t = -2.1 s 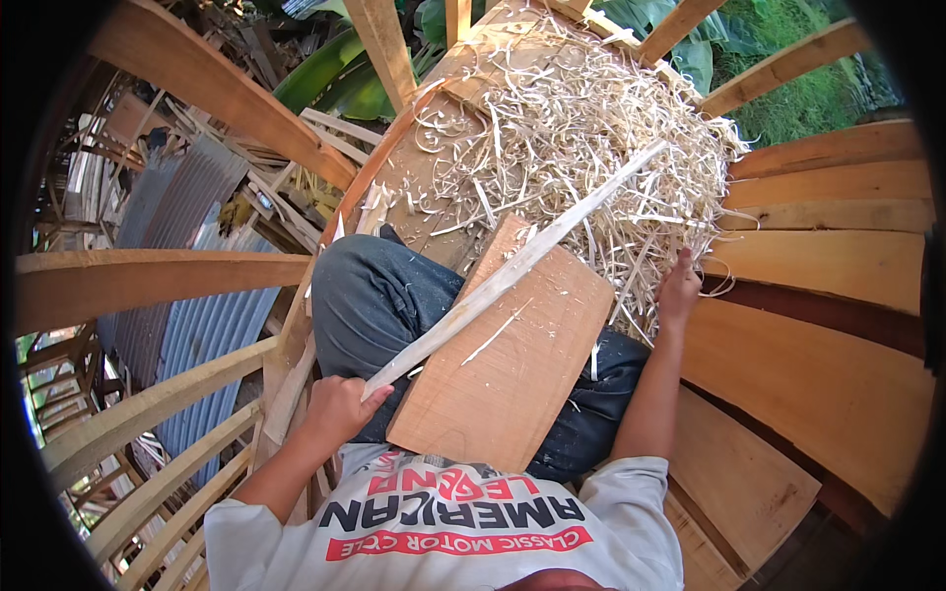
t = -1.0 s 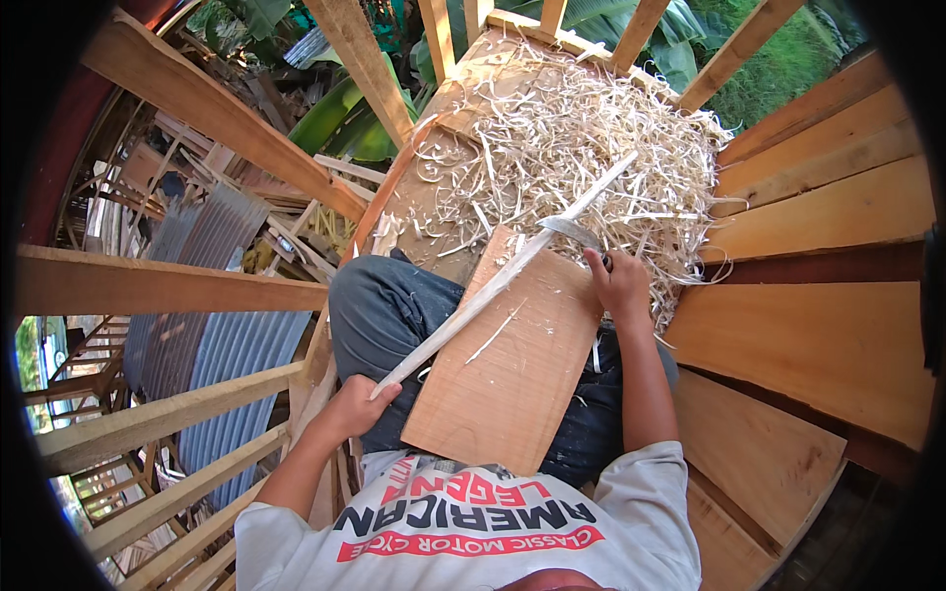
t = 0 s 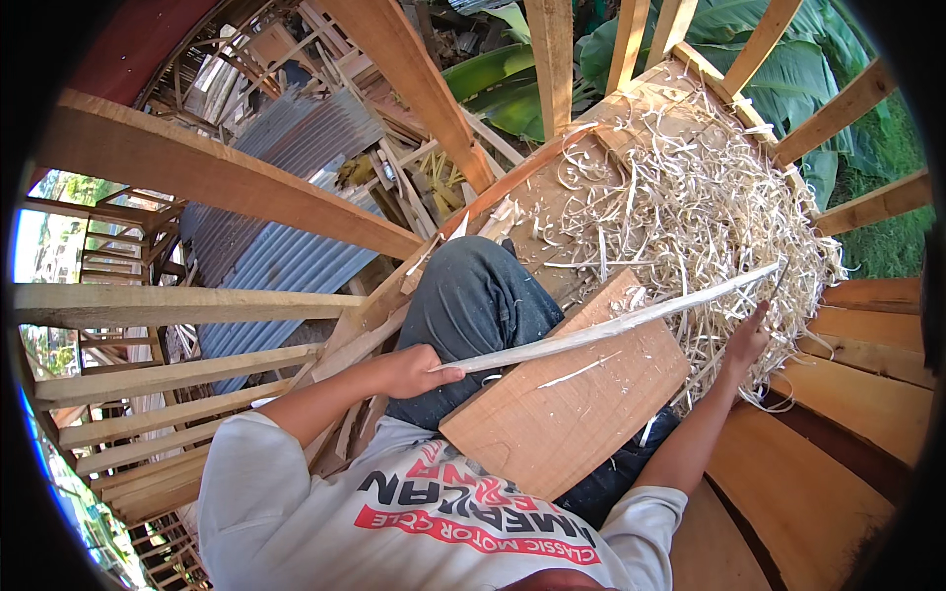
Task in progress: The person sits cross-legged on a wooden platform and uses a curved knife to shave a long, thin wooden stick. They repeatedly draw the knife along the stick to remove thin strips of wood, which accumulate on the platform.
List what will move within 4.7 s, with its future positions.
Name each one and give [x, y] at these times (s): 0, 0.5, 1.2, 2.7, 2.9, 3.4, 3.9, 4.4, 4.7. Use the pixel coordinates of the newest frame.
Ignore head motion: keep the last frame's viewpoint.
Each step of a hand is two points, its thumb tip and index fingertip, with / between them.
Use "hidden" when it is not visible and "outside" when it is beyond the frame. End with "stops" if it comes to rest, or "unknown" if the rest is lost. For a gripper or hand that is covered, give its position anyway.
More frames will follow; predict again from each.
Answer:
long thin wooden stick: [591, 334] [593, 323] [597, 319] [598, 325] [599, 327] [601, 325] [596, 317] [592, 308] [588, 306]
curved knife with wooden handle: [772, 293] [678, 315] [722, 300] [796, 291] [779, 300] [729, 299] [714, 304] stops
left hand: [461, 373]/[414, 385] [457, 365]/[415, 380] [457, 371]/[415, 381] [449, 375]/[411, 386] [446, 374]/[407, 389] [448, 366]/[409, 385] [448, 365]/[408, 381] [447, 362]/[410, 380] [442, 358]/[407, 377]
right hand: [764, 300]/[740, 336] [680, 331]/[686, 338] [715, 322]/[722, 332] [786, 307]/[787, 318] [764, 317]/[762, 338] [724, 316]/[728, 331] [712, 316]/[717, 330] [715, 322]/[719, 336] [721, 321]/[721, 332]

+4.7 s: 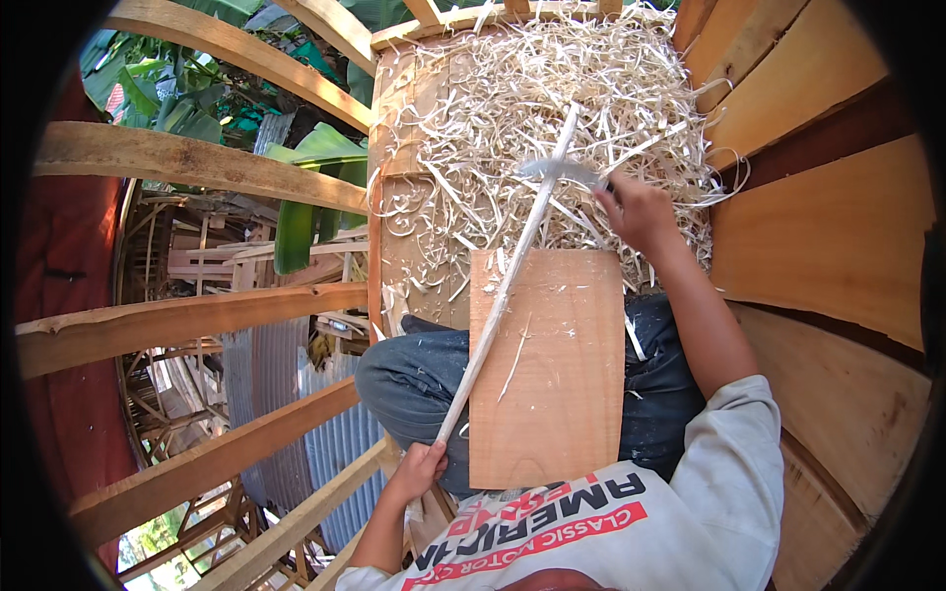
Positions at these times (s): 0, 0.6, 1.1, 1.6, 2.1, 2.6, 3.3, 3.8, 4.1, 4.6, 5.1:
curved knife with wooden handle: [584, 176] [626, 152] [637, 141] [573, 191] [623, 146] [628, 130] [521, 360] [525, 323] [603, 190] [517, 343] [514, 316]
right hand: [598, 189]/[614, 193] [635, 175]/[647, 197] [651, 163]/[650, 196] [589, 207]/[606, 216] [632, 167]/[640, 186] [637, 155]/[647, 196] [525, 375]/[568, 368] [529, 336]/[572, 329] [605, 217]/[644, 240] [520, 357]/[567, 347] [521, 323]/[568, 314]

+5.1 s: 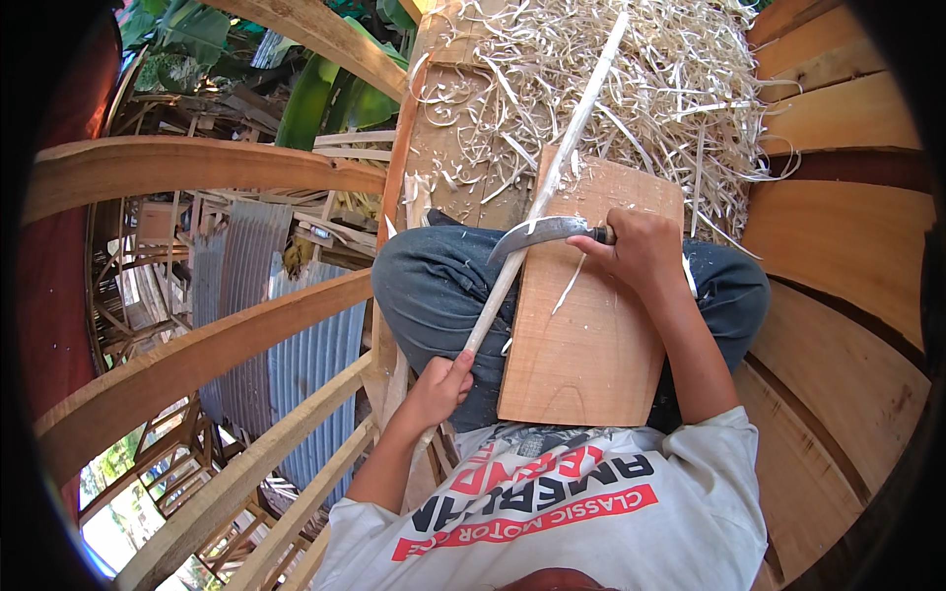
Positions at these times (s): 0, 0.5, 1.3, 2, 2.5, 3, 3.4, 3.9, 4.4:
long thin wooden stick: [538, 210] [535, 205] [541, 200] [544, 192] [552, 196] [556, 204] [551, 201] stops
curved knife with wooden handle: [569, 228] [589, 179] [604, 157] [557, 232] [560, 255] [573, 248] [618, 202] [610, 194] [677, 147]
right hand: [578, 236]/[625, 238] [589, 194]/[637, 205] [602, 180]/[637, 206] [564, 248]/[613, 250] [602, 299]/[600, 280] [614, 287]/[608, 259] [640, 252]/[642, 219] [632, 240]/[634, 212] [648, 212]/[657, 184]

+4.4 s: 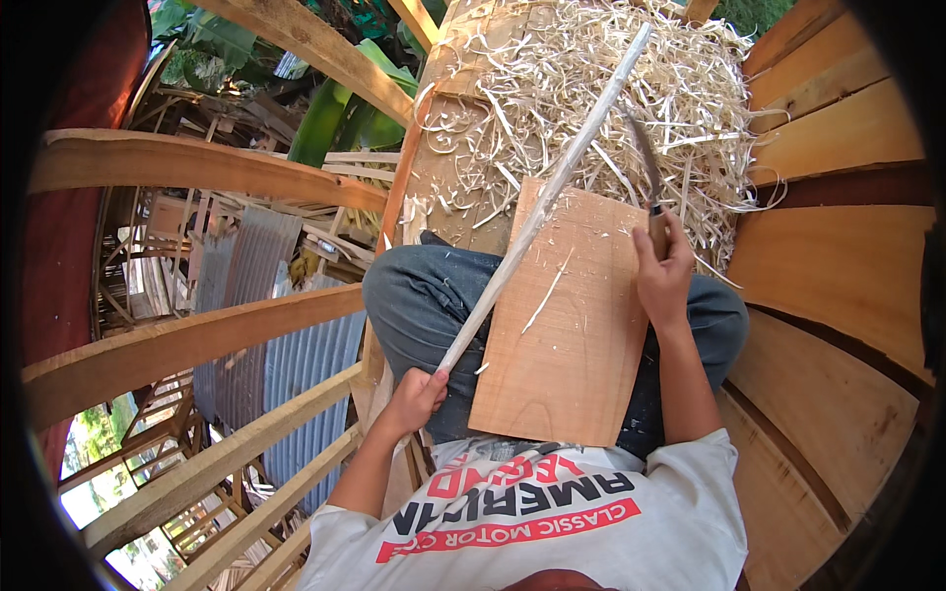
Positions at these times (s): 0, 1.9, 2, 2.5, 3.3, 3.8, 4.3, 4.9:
long thin wooden stick: [535, 222] [525, 215] [527, 209] [546, 230] [542, 237] stops
curved knife with wooden handle: [652, 177] [622, 148] [559, 244] [614, 181] [638, 162] [594, 203] [642, 144] [616, 161]
left hand: [444, 367]/[427, 403] [452, 372]/[433, 406] [455, 372]/[433, 406] stops
right hand: [621, 239]/[633, 214] [624, 208]/[636, 202] [599, 258]/[608, 242] [619, 223]/[634, 208] [650, 187]/[675, 219] [608, 221]/[645, 233] [652, 170]/[669, 201] [627, 177]/[659, 199]

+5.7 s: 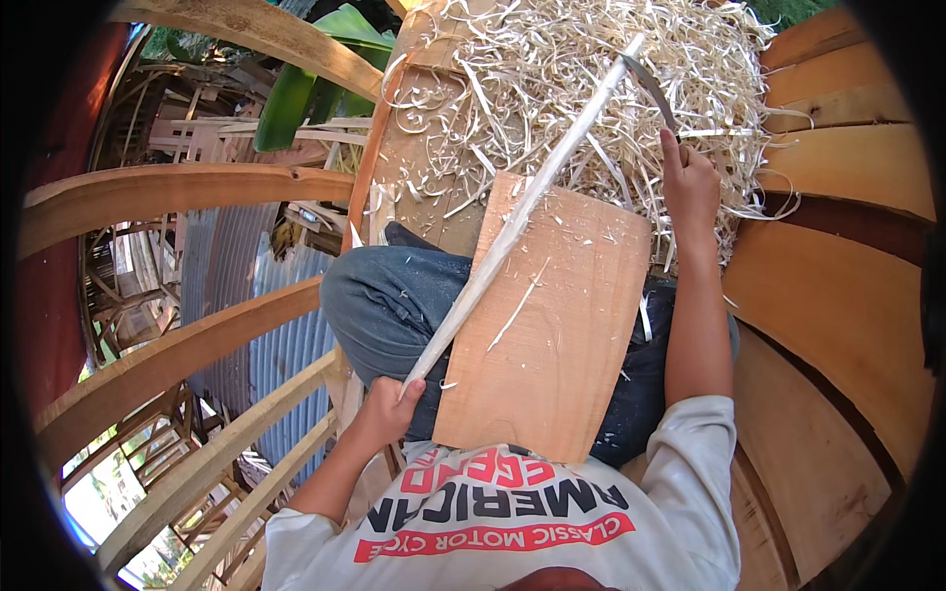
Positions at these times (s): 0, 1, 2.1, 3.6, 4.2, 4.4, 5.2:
long thin wooden stick: [511, 232] [506, 233] [501, 253] [505, 244] [516, 249] [519, 244] [500, 240]
curved knife with wooden handle: [662, 106] [556, 228] [595, 171] [570, 215] [663, 128] [655, 136] [596, 164]
right hand: [655, 133]/[669, 170] [575, 251]/[614, 259] [602, 197]/[640, 224] [584, 233]/[625, 243] [658, 150]/[682, 191] [659, 161]/[679, 206] [596, 182]/[645, 199]

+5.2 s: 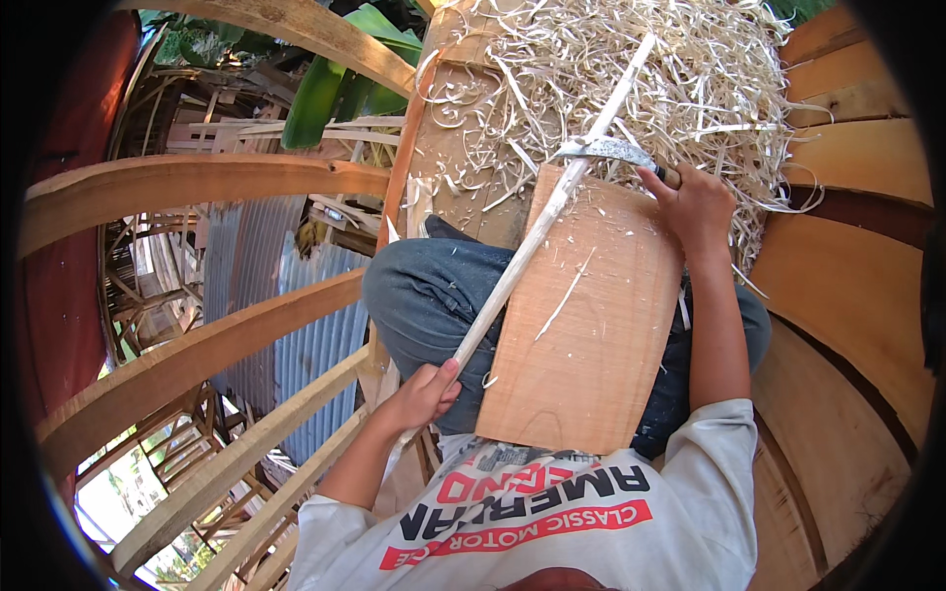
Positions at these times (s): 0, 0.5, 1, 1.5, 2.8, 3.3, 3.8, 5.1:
long thin wooden stick: [541, 229] [550, 218] [532, 218] [561, 215] [545, 263] [562, 348] [593, 354] [642, 294]
curved knife with wooden handle: [634, 155] [625, 192] [615, 152] [703, 121] [751, 144] [722, 208] [674, 299] [730, 229]
left hand: [454, 358]/[431, 400] [455, 363]/[442, 402] [467, 367]/[450, 400] [470, 370]/[447, 399] [504, 371]/[500, 374] [532, 419]/[529, 399] [536, 433]/[539, 397] [580, 398]/[561, 377]
right hand: [636, 173]/[680, 191] [633, 210]/[672, 230] [619, 167]/[668, 184] [698, 134]/[713, 177] [727, 166]/[726, 194] [692, 211]/[702, 253] [672, 316]/[692, 331] [752, 245]/[753, 267]

